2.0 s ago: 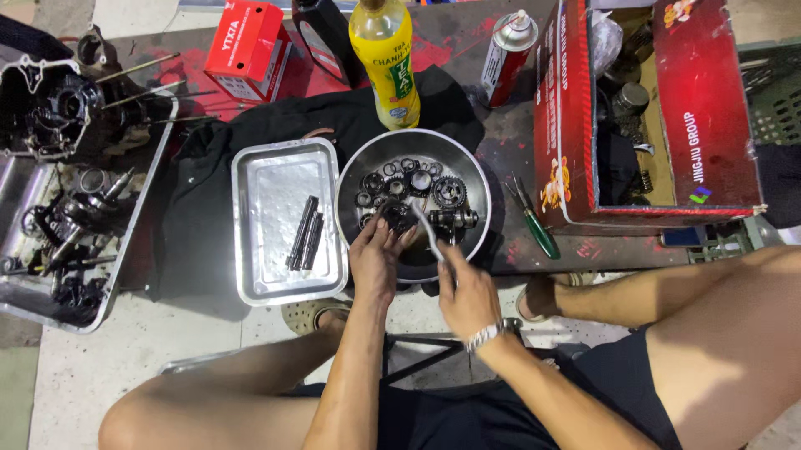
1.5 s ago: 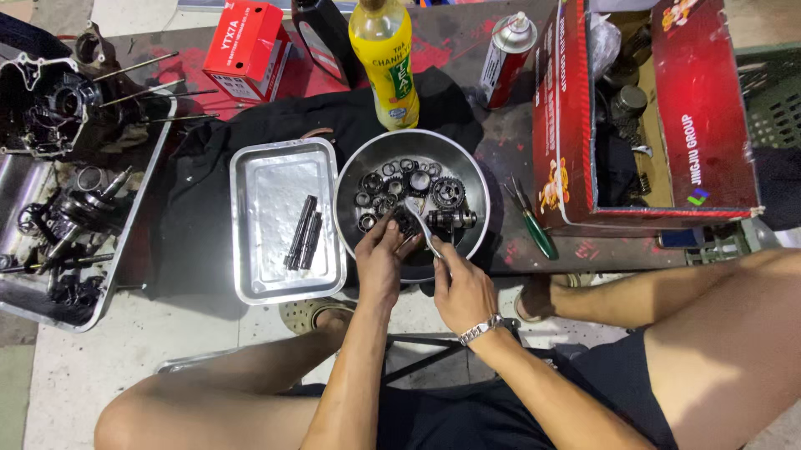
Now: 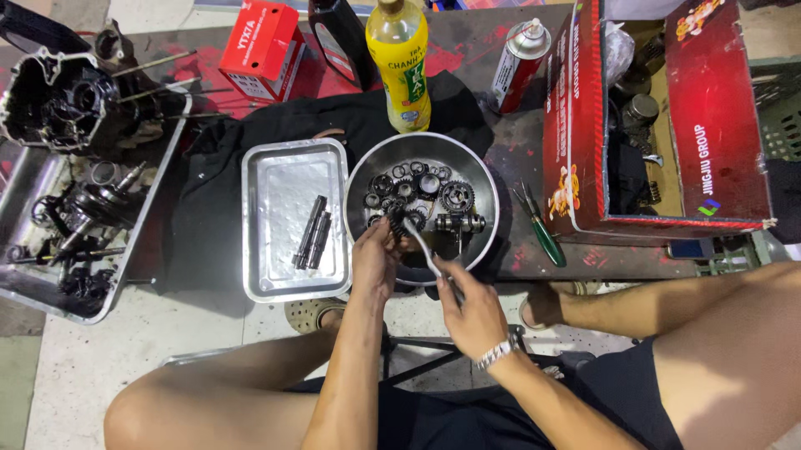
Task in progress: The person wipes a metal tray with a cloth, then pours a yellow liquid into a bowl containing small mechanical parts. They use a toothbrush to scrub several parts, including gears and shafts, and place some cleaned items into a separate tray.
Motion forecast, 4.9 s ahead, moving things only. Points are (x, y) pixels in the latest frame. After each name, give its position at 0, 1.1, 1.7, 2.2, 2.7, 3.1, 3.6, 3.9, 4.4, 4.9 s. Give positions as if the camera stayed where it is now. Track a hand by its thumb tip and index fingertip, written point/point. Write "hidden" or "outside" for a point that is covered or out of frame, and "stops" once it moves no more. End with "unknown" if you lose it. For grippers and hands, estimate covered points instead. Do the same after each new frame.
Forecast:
grey toothbrush: (427, 251) (425, 241) (425, 253) (478, 237) (473, 237) (472, 239) (468, 240) (468, 224) (464, 220) (473, 213)
dark metal gear: (397, 225) (407, 236) (391, 238) (410, 247) hidden hidden hidden (432, 249) (431, 233) (434, 231)
left hand: (384, 221)/(394, 221) (392, 226)/(406, 232) (382, 223)/(391, 236) (420, 252)/(410, 244) (433, 260)/(432, 240) (435, 256)/(437, 237) (430, 260)/(430, 236) (423, 248)/(421, 234) (417, 243)/(420, 224) (417, 236)/(418, 223)
right hand: (442, 282)/(436, 260) (438, 276)/(432, 252) (448, 273)/(437, 253) (491, 254)/(486, 234) (487, 253)/(483, 235) (483, 254)/(479, 236) (482, 257)/(478, 240) (477, 245)/(482, 247) (447, 244)/(446, 247) (451, 238)/(453, 235)

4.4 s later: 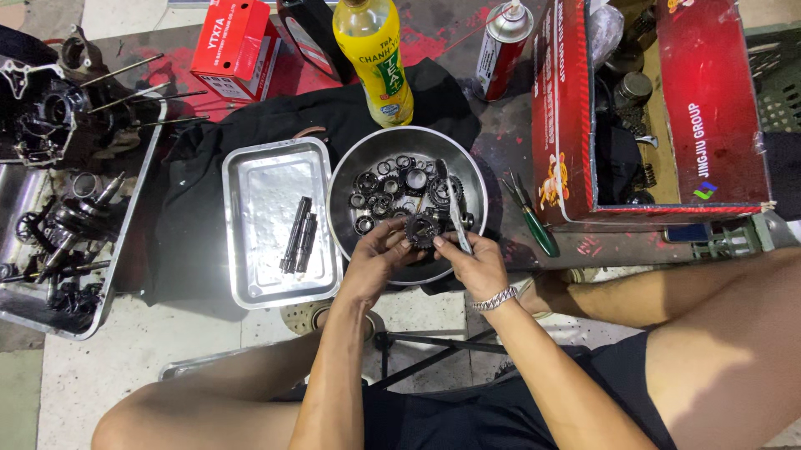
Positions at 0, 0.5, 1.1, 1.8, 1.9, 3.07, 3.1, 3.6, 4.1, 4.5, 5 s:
grey toothbrush: (456, 215) (464, 207) (463, 210) (461, 210) (462, 210) (462, 211) (458, 209) (438, 259) (421, 244) (418, 242) (423, 253)
dark metal gear: (422, 231) (425, 229) (424, 227) (423, 227) (423, 226) (420, 236) (419, 238) (391, 242) (394, 232) (399, 233) (392, 225)
left hand: (407, 243)/(410, 222) (406, 236)/(408, 221) (405, 238)/(406, 222) (405, 236)/(405, 218) (404, 236)/(404, 217) (405, 242)/(405, 232) (404, 242)/(405, 235) (383, 245)/(377, 240) (383, 236)/(386, 231) (388, 239)/(393, 236) (380, 233)/(382, 228)
right hand: (438, 242)/(439, 244) (443, 236)/(445, 231) (443, 236)/(446, 226) (443, 239)/(445, 223) (443, 239)/(445, 223) (440, 238)/(441, 225) (439, 237)/(440, 226) (451, 268)/(452, 259) (437, 272)/(435, 250) (434, 270)/(434, 251) (438, 284)/(438, 265)

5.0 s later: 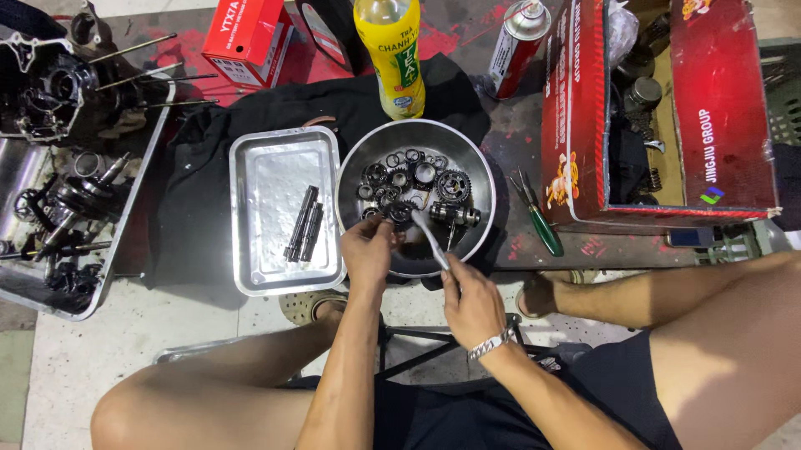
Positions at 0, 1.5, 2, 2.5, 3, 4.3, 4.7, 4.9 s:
grey toothbrush: (433, 244) (422, 243) (425, 233) (420, 247) (415, 236) (438, 232) (441, 234) (441, 238)
right hand: (447, 275)/(447, 256) (438, 269)/(435, 244) (439, 265)/(437, 239) (434, 274)/(432, 249) (433, 267)/(430, 239) (450, 257)/(449, 239) (447, 251)/(447, 229) (454, 267)/(453, 245)

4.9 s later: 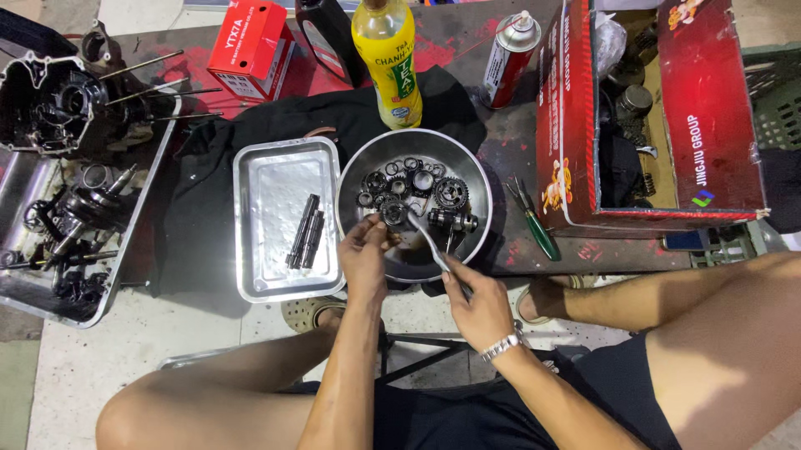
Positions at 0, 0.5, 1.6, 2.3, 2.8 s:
grey toothbrush: (433, 245) (426, 242) (443, 217) (465, 212) (466, 210)
dark metal gear: (394, 212) (395, 217) (418, 213) (434, 219) (437, 224)
left hand: (381, 223)/(380, 214) (382, 223)/(380, 214) (402, 224)/(400, 209) (423, 239)/(411, 210) (432, 246)/(423, 216)
right hand: (446, 273)/(445, 251) (440, 268)/(439, 242) (451, 244)/(445, 243) (454, 234)/(448, 239) (455, 236)/(448, 239)

